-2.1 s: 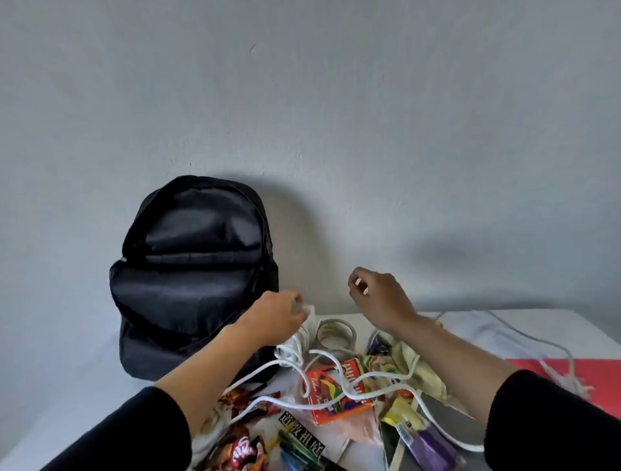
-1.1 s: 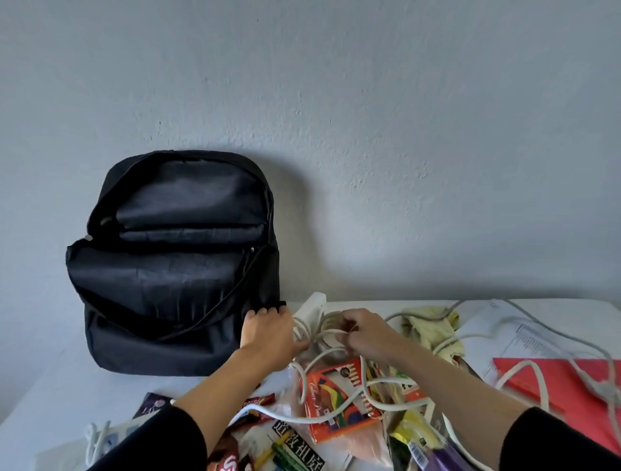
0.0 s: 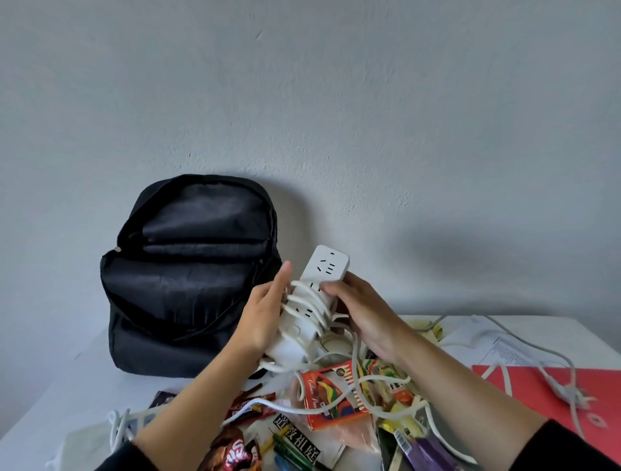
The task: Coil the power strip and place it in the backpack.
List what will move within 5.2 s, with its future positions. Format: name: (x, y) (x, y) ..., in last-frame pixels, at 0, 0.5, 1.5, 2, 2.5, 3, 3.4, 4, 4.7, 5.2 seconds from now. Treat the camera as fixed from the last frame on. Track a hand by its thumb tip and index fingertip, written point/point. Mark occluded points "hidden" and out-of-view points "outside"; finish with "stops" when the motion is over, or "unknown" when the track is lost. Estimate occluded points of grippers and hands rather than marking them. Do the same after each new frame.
white power strip with long cord: (310, 301) (321, 299) (329, 285) (330, 279) (266, 247) (277, 243) (254, 278) (296, 306) (253, 266) (310, 313)
left hand: (290, 264)/(304, 305) (306, 316)/(310, 287) (296, 278)/(312, 314) (335, 289)/(323, 293) (267, 242)/(267, 255) (277, 248)/(260, 263) (266, 276)/(242, 276) (293, 306)/(277, 294) (272, 262)/(233, 262) (320, 318)/(292, 296)
right hand: (321, 281)/(312, 279) (337, 277)/(322, 287) (344, 273)/(338, 267) (319, 297)/(329, 272) (363, 320)/(361, 330) (320, 326)/(313, 321) (298, 295)/(312, 299) (292, 235)/(308, 253) (293, 309)/(308, 323) (294, 271)/(317, 274)

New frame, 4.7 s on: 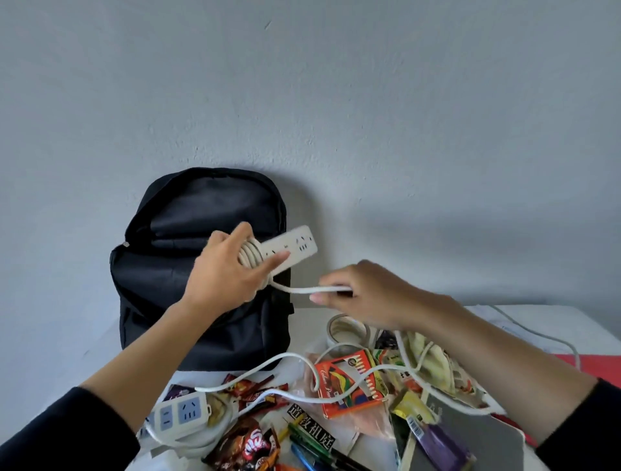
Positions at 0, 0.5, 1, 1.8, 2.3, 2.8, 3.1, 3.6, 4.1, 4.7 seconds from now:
white power strip with long cord: (270, 256) (330, 301) (318, 244) (342, 297) (339, 282) (306, 225) (288, 252) (335, 307) (338, 293) (284, 230)
left hand: (288, 253)/(248, 254) (339, 306)/(310, 285) (305, 234)/(297, 243) (347, 299)/(324, 283) (325, 284)/(325, 251) (297, 219)/(288, 221) (290, 252)/(276, 244) (346, 316)/(322, 293) (330, 304)/(311, 253) (289, 235)/(267, 219)
right hand: (311, 298)/(326, 311) (315, 261)/(334, 264) (330, 278)/(335, 307) (327, 286)/(337, 270) (348, 249)/(349, 264) (343, 291)/(351, 311) (345, 317)/(358, 336) (330, 261)/(339, 266) (333, 253)/(341, 272) (326, 300)/(348, 314)

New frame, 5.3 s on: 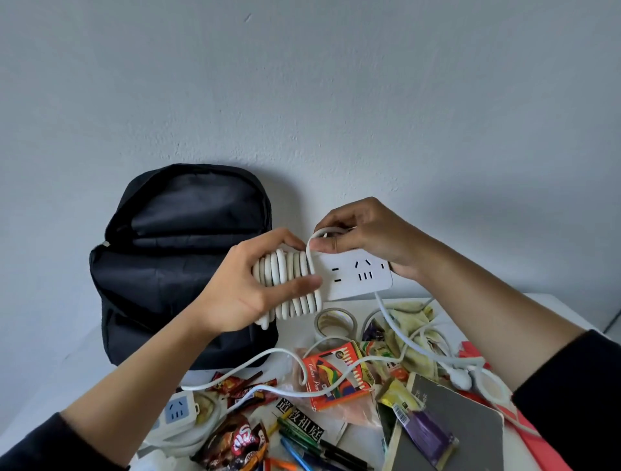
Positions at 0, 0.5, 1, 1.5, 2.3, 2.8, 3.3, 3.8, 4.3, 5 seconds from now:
white power strip with long cord: (318, 279) (284, 208) (299, 273) (312, 283) (291, 237) (300, 274) (318, 276) (329, 281) (317, 256) (285, 236)
left hand: (318, 280)/(305, 261) (276, 206)/(270, 201) (308, 275)/(295, 252) (331, 283)/(313, 264) (291, 232)/(282, 220) (312, 279)/(296, 259) (321, 282)/(316, 234) (319, 279)/(326, 244) (306, 252)/(314, 225) (281, 228)/(277, 209)
right hand: (312, 247)/(313, 242) (317, 236)/(320, 264) (312, 277)/(333, 280) (314, 272)/(320, 259) (322, 265)/(335, 274) (318, 267)/(326, 264) (322, 260)/(325, 234) (326, 241)/(332, 257) (335, 238)/(330, 237) (338, 260)/(363, 269)

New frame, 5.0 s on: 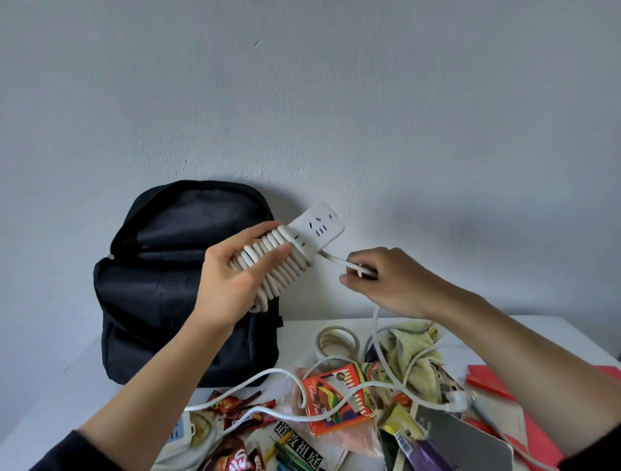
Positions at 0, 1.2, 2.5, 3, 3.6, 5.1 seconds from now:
white power strip with long cord: (286, 254) (317, 291) (275, 243) (292, 290) (313, 328) (302, 293)
left hand: (283, 247)/(280, 227) (305, 285)/(317, 261) (267, 233)/(265, 217) (300, 291)/(308, 250) (305, 313)/(325, 292) (311, 304)/(298, 249)
right hand: (340, 279)/(365, 290) (322, 258)/(345, 255) (343, 268)/(360, 285) (319, 283)/(316, 279) (321, 304)/(330, 274) (302, 310)/(304, 277)

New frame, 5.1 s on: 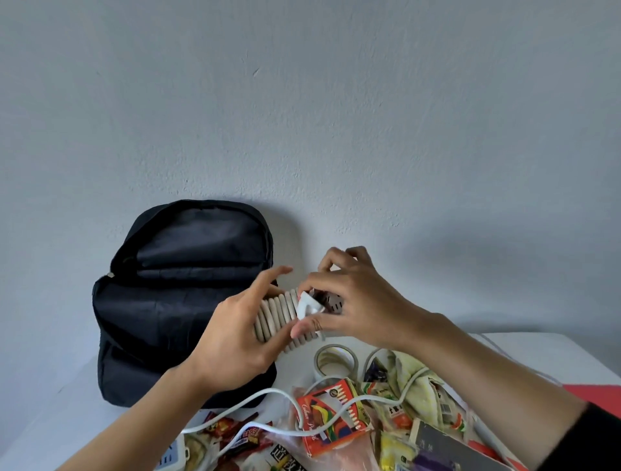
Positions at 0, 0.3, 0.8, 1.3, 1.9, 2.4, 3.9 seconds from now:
white power strip with long cord: (296, 313) (294, 295) (256, 275) (194, 252) (155, 245) (146, 279) hidden
black backpack: (185, 301) (185, 301) (185, 301) (185, 301) (171, 289) (172, 288) (172, 299)
left hand: (305, 324)/(293, 269) (296, 303)/(280, 270) (269, 296)/(244, 252) (145, 264)/(152, 262) (154, 288)/(156, 281) (154, 296)/(155, 288) (143, 283)/(132, 294)
right hand: (296, 330)/(298, 297) (281, 283)/(314, 241) (229, 278)/(272, 250) (182, 239)/(223, 228) (133, 242)/(173, 222) (134, 277)/(156, 283) (154, 292)/(177, 300)

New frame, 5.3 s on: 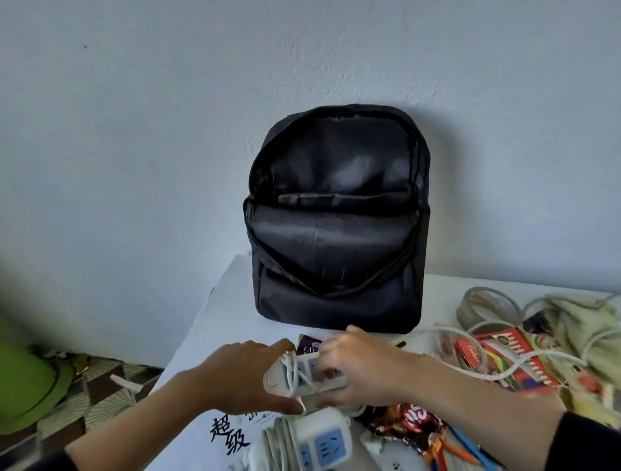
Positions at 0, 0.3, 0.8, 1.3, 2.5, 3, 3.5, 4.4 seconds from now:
white power strip with three blue sockets: (307, 374) (305, 338) (340, 332) (323, 305) (403, 301) (357, 246) (374, 183) (384, 249)
left hand: (304, 410)/(293, 352) (304, 365)/(282, 331) (333, 361)/(333, 314) (320, 341)/(315, 288) (389, 328)/(407, 280) (351, 283)/(346, 228) (381, 181)/(368, 181) (404, 235)/(394, 228)
right hand: (310, 399)/(323, 379) (315, 348)/(335, 354) (371, 331)/(381, 325) (381, 313)/(370, 315) (387, 256)/(425, 269) (417, 237)/(420, 257) (417, 258)/(421, 288) (413, 213)/(409, 236)

